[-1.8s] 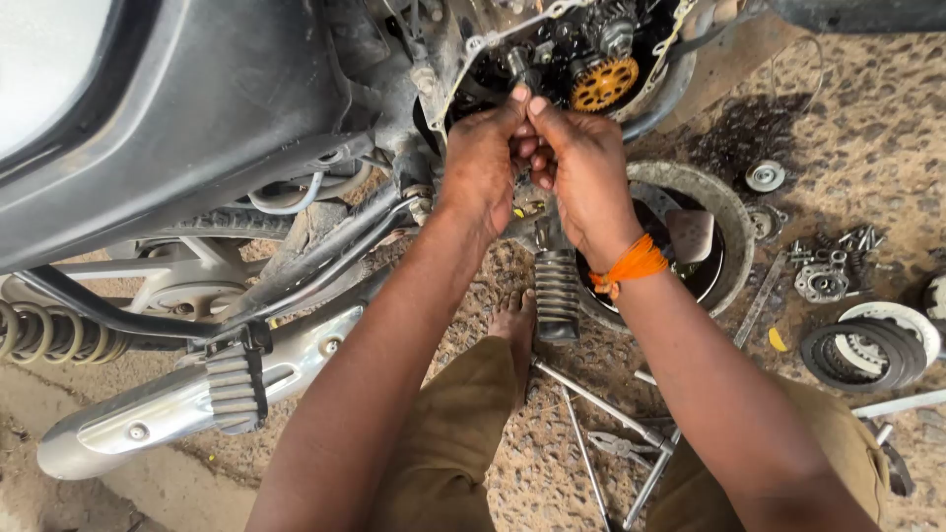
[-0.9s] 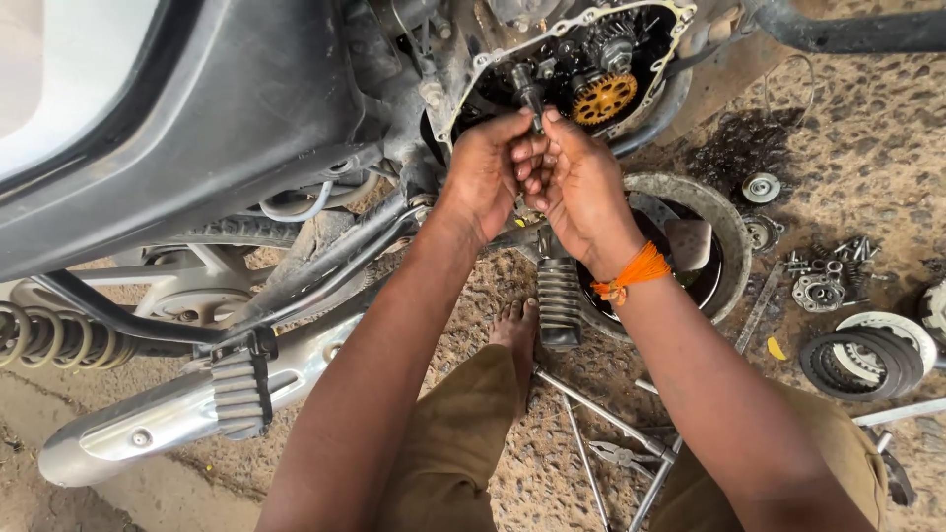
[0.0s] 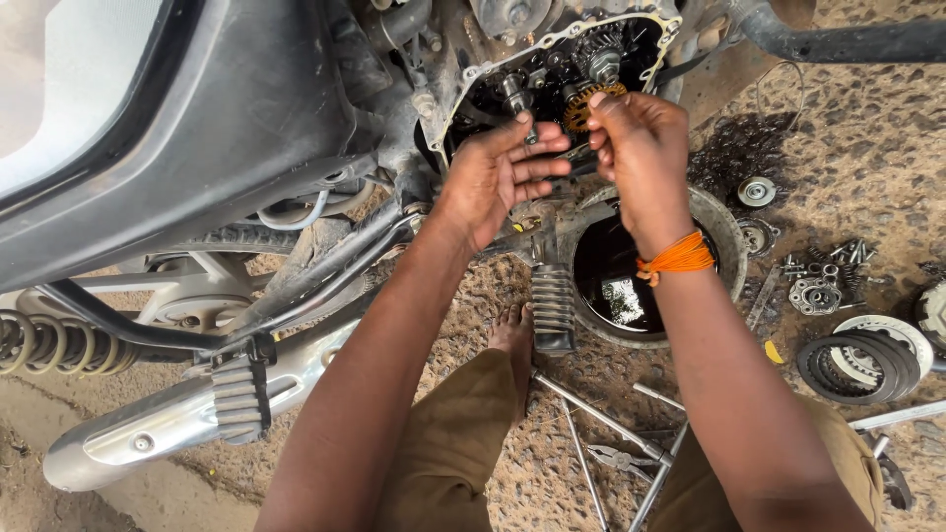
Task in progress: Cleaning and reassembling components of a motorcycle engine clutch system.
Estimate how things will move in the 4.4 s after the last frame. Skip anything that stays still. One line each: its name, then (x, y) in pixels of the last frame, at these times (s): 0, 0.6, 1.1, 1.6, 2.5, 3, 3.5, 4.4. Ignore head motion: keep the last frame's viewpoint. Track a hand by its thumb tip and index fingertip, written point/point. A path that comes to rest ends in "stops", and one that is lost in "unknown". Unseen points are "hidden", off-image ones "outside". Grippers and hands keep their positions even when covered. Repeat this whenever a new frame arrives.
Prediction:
left hand: (525, 108)/(554, 133) (546, 122)/(535, 154) (520, 111)/(523, 147) (519, 110)/(539, 133) (535, 114)/(524, 144) (523, 88)/(548, 123) (545, 153)/(488, 125) (500, 156)/(437, 79)
right hand: (599, 97)/(597, 126) (615, 123)/(616, 98) (608, 117)/(622, 87) (605, 118)/(609, 108) (601, 115)/(605, 111) (600, 120)/(603, 115) (589, 118)/(596, 117) (562, 126)/(568, 122)

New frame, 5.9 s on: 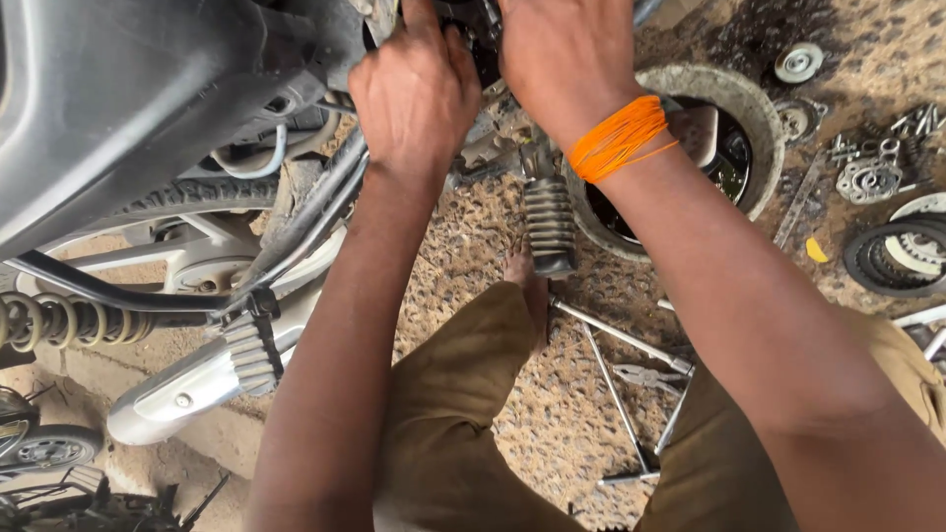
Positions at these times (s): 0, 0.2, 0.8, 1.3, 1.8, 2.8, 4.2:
left hand: (448, 32)/outside (446, 40)/outside (448, 30)/(433, 7) (487, 44)/outside (483, 15)/outside (489, 8)/(469, 0) (456, 30)/outside

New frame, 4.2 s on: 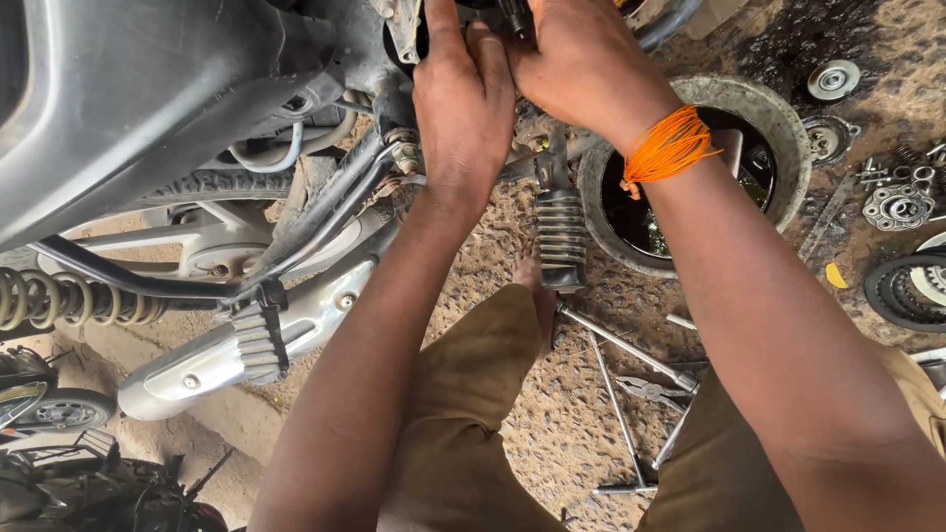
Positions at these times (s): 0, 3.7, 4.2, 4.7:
left hand: (480, 32)/outside (475, 30)/(479, 44) (474, 24)/(484, 58) (472, 54)/(465, 17)

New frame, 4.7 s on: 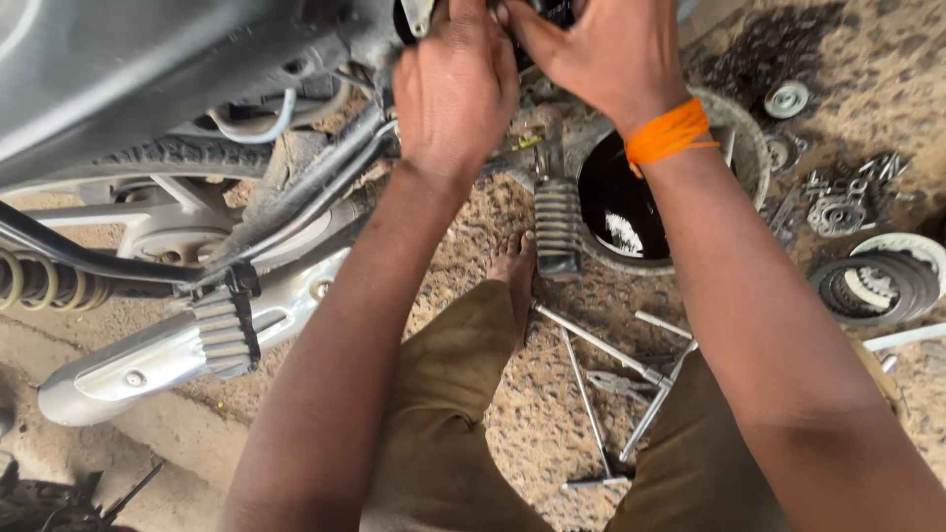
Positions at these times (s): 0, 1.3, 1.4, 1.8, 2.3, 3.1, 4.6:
orange perforated gear: hidden (592, 8) (592, 8) (592, 8) (592, 8) (592, 8) outside
steel splined clutch shaft: hidden outside outside outside outside (537, 5) outside
left hand: (480, 34)/outside (518, 9)/(531, 15) (529, 8)/(526, 25) outside outside/(542, 5) outside/(560, 28) outside/(556, 33)
right hand: (509, 1)/(565, 14) (635, 91)/(633, 76) (637, 106)/(635, 90) (627, 122)/(630, 113) (625, 124)/(625, 108) (622, 81)/outside (624, 102)/(604, 5)

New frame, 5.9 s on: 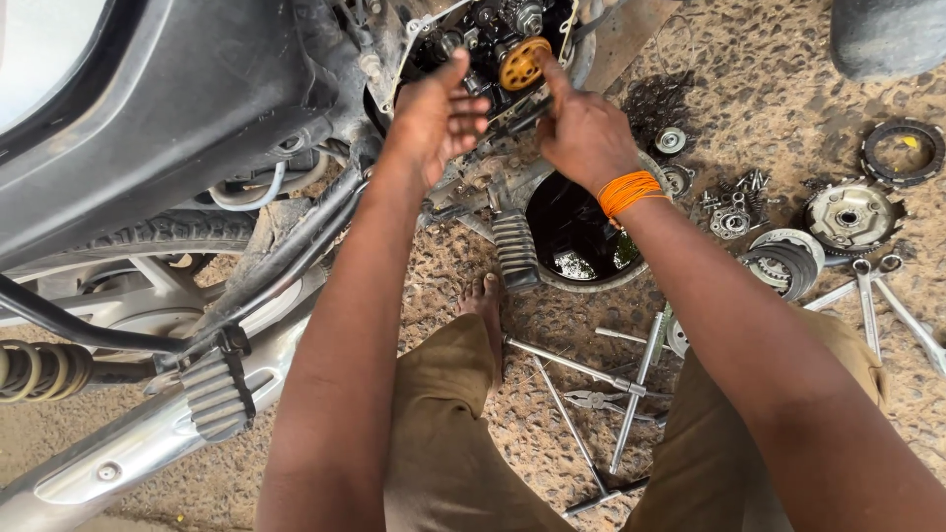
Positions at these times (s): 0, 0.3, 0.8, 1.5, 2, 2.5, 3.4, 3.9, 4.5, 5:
small dark metal plunger: hidden hidden hidden hidden hidden hidden (559, 29) (507, 101) (513, 105) (514, 109)
left hand: (466, 53)/(472, 88) (464, 43)/(469, 90) (433, 53)/(456, 87) (481, 79)/(440, 103) (552, 286)/(511, 263) (521, 269)/(499, 257) (513, 260)/(482, 235) (499, 119)/(497, 99) (496, 109)/(507, 98) (503, 122)/(504, 98)
right hand: (557, 130)/(548, 49) (552, 119)/(537, 43) (539, 100)/(549, 89) (542, 123)/(536, 111) (556, 54)/(556, 19) (551, 43)/(558, 32) (567, 34)/(568, 15) (526, 100)/(511, 79) (534, 104)/(516, 92) (533, 110)/(512, 115)

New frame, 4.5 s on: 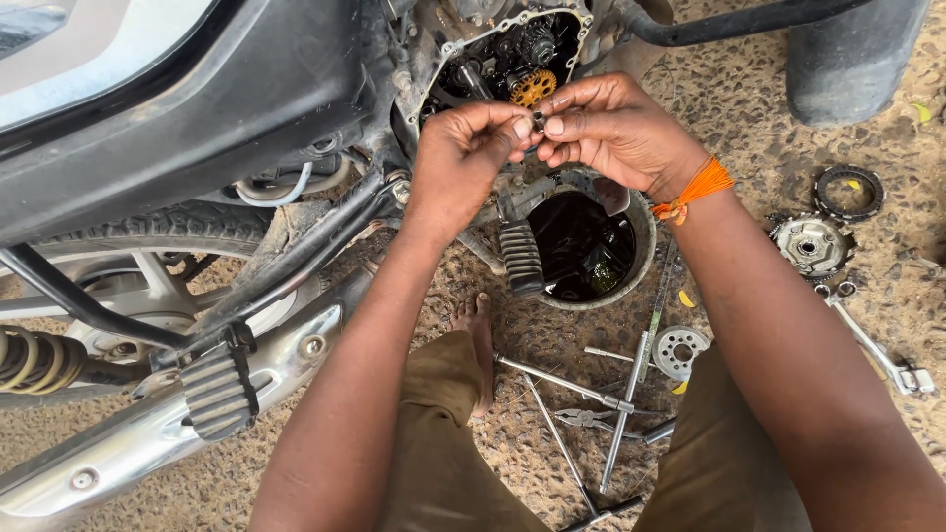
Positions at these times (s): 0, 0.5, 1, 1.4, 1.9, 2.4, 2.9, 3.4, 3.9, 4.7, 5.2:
small dark metal plunger: (538, 123) (540, 126) (540, 133) (541, 140) (567, 68) (554, 53) (555, 50) hidden hidden hidden hidden
left hand: (522, 125)/(532, 116) (529, 136)/(533, 115) (527, 141)/(533, 124) (530, 149)/(537, 130) (522, 193)/(520, 185) (514, 231)/(503, 214) (515, 234)/(506, 217) (509, 237)/(504, 227) (504, 245)/(497, 230) (492, 228)/(462, 232) (539, 234)/(518, 223)
right hand: (558, 122)/(541, 111) (556, 128)/(536, 132) (558, 132)/(535, 135) (554, 135)/(533, 133) (567, 80)/(573, 67) (555, 68)/(559, 54) (553, 62)/(561, 52) (549, 44)/(571, 59) (555, 54)/(580, 70) (638, 140)/(666, 131) (707, 275)/(699, 255)

